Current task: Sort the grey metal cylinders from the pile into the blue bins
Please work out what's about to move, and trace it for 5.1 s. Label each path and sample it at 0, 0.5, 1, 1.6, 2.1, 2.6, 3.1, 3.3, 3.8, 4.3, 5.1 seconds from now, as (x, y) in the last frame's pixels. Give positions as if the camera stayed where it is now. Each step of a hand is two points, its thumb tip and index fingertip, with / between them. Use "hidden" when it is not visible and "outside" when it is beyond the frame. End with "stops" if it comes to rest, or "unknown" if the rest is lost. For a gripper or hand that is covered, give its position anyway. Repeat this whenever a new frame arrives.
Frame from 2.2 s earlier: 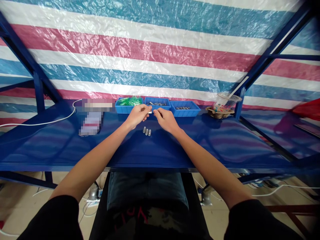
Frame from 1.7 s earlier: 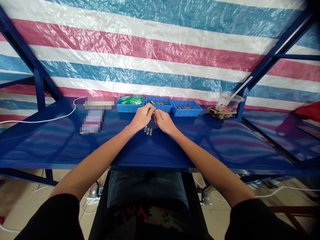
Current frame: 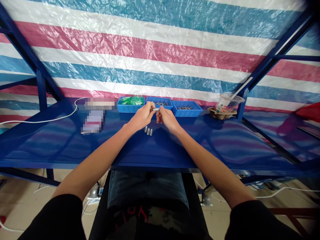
grey metal cylinder: (155, 109) (157, 111) (158, 112) (171, 95) (167, 105) hidden hidden hidden hidden hidden hidden
grey metal cylinder: (151, 132) (151, 132) (151, 132) (151, 132) (151, 131) (153, 113) (149, 122) (150, 121) (152, 120) (156, 112) (155, 111)
left hand: (154, 111)/(155, 109) (155, 114)/(156, 113) (156, 114)/(157, 114) (155, 120)/(157, 113) (154, 137)/(153, 130) (153, 118)/(157, 115) (151, 111)/(153, 111) (149, 113)/(153, 113) (147, 115)/(151, 116) (155, 113)/(155, 119) (155, 113)/(154, 116)
right hand: (160, 103)/(157, 116) (158, 105)/(158, 116) (160, 103)/(159, 116) (170, 95)/(169, 97) (167, 106)/(165, 110) (165, 113)/(163, 111) (149, 119)/(149, 124) (151, 123)/(148, 125) (154, 123)/(150, 121) (157, 112)/(155, 109) (156, 110)/(157, 110)

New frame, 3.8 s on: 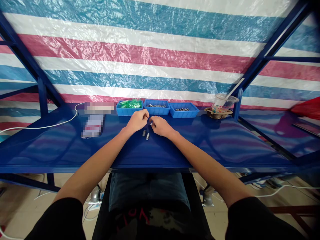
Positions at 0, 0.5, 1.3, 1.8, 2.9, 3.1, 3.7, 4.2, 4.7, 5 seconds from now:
grey metal cylinder: (150, 123) (153, 115) (152, 113) stops
left hand: (145, 117)/(149, 119) (153, 116)/(153, 121) (153, 115)/(152, 119) (151, 117)/(152, 114) (153, 114)/(151, 117) (152, 115)/(151, 116) (151, 110)/(151, 117) (151, 113)/(151, 115) stops
right hand: (152, 126)/(148, 124) (155, 114)/(153, 112) (153, 113)/(155, 113) (153, 110)/(154, 117) (153, 112)/(154, 112) (154, 111)/(155, 110) (153, 112)/(154, 114) (152, 113)/(151, 117) (153, 118)/(152, 119) (153, 111)/(152, 118)

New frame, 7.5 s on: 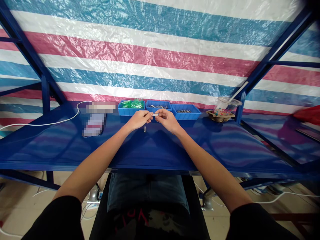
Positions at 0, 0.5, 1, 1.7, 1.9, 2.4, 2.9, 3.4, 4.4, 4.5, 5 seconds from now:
grey metal cylinder: (154, 115) (153, 113) (154, 114) (170, 109) (168, 111) hidden hidden hidden hidden hidden hidden
grey metal cylinder: (145, 129) (145, 129) (145, 129) (145, 129) (145, 128) (147, 126) (157, 128) (153, 117) (157, 113) (157, 114) (157, 116)
left hand: (154, 113)/(152, 120) (153, 115)/(154, 114) (153, 113)/(152, 117) (148, 134)/(146, 129) (147, 133)/(145, 129) (148, 131)/(149, 128) (154, 129)/(159, 127) (151, 117)/(154, 112) (152, 114)/(152, 108) (153, 114)/(153, 109) (152, 111)/(153, 115)
right hand: (155, 116)/(155, 114) (155, 113)/(156, 116) (155, 115)/(156, 114) (170, 110)/(170, 109) (169, 112)/(169, 111) (172, 109)/(171, 108) (171, 108)/(171, 106) (154, 121)/(153, 120) (155, 116)/(155, 116) (154, 118)/(154, 118) (156, 117)/(152, 115)

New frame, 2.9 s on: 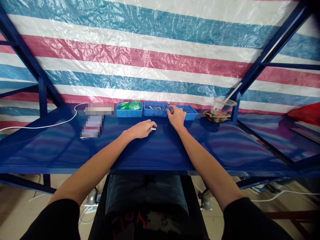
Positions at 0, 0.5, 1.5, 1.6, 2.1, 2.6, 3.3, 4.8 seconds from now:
grey metal cylinder: (153, 129) (149, 118) (152, 115) (152, 116) (153, 117) (151, 114) (152, 114) hidden
left hand: (152, 130)/(157, 128) (148, 118)/(151, 113) (150, 115)/(149, 110) (150, 115)/(150, 110) (149, 112)/(150, 116) (150, 114)/(152, 116) (152, 114)/(152, 113) (128, 105)/(122, 98)
right hand: (168, 109)/(168, 108) (151, 122)/(150, 121) (152, 117)/(152, 118) (152, 119)/(151, 119) (153, 118)/(149, 116) (152, 117)/(150, 113) (152, 116)/(151, 115) (192, 110)/(195, 111)

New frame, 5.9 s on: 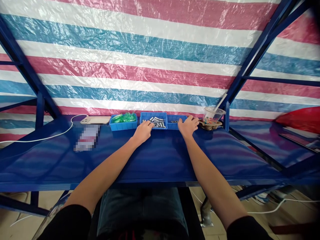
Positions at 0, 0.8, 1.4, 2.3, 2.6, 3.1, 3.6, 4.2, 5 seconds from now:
blue plastic bin: (154, 121) (154, 123) (150, 123) (150, 122) (150, 121) (150, 120) (151, 120) (155, 112) (153, 113)
batch of long grey metal cylinders: (157, 123) (156, 125) (153, 131) (153, 132) (153, 133) (153, 134) stops
left hand: (150, 129)/(153, 128) (150, 132)/(152, 132) (152, 131)/(150, 130) (149, 132)/(147, 130) (150, 133)/(148, 129) (150, 134)/(149, 131) (150, 132)/(148, 132) (147, 121)/(146, 118) (145, 109)/(144, 104)
right hand: (181, 119)/(187, 116) (165, 124)/(166, 115) (161, 126)/(161, 117) (161, 125)/(161, 118) (161, 124)/(160, 119) (161, 123)/(161, 120) (164, 124)/(164, 122) (168, 115)/(169, 113) (171, 109)/(176, 107)

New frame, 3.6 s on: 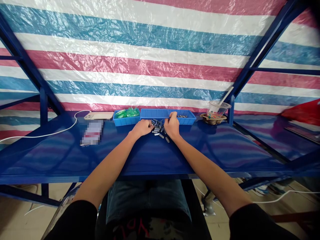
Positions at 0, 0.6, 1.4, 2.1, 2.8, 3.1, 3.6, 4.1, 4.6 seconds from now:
blue plastic bin: (154, 115) (158, 106) (156, 106) stops
blue plastic bin: (183, 117) (183, 117) (183, 117) (184, 113) (171, 112) (167, 112) (158, 109) (180, 103) (181, 113)
batch of short grey metal cylinders: (182, 116) (182, 116) (182, 116) (182, 114) (169, 119) (165, 123) (166, 127) stops
left hand: (154, 127)/(151, 127) (151, 116)/(150, 112) (148, 104)/(147, 99) (161, 120)/(160, 115) (159, 127)/(157, 123) (159, 127)/(157, 123) (159, 127)/(156, 124) (156, 124)/(155, 120) (151, 117)/(158, 112)
right hand: (168, 118)/(168, 116) (172, 109)/(173, 107) (174, 104)/(180, 101) (193, 107)/(192, 105) (176, 102)/(175, 101) (168, 104)/(165, 100) (158, 114)/(149, 110) (187, 97)/(184, 91) (189, 108)/(191, 109)

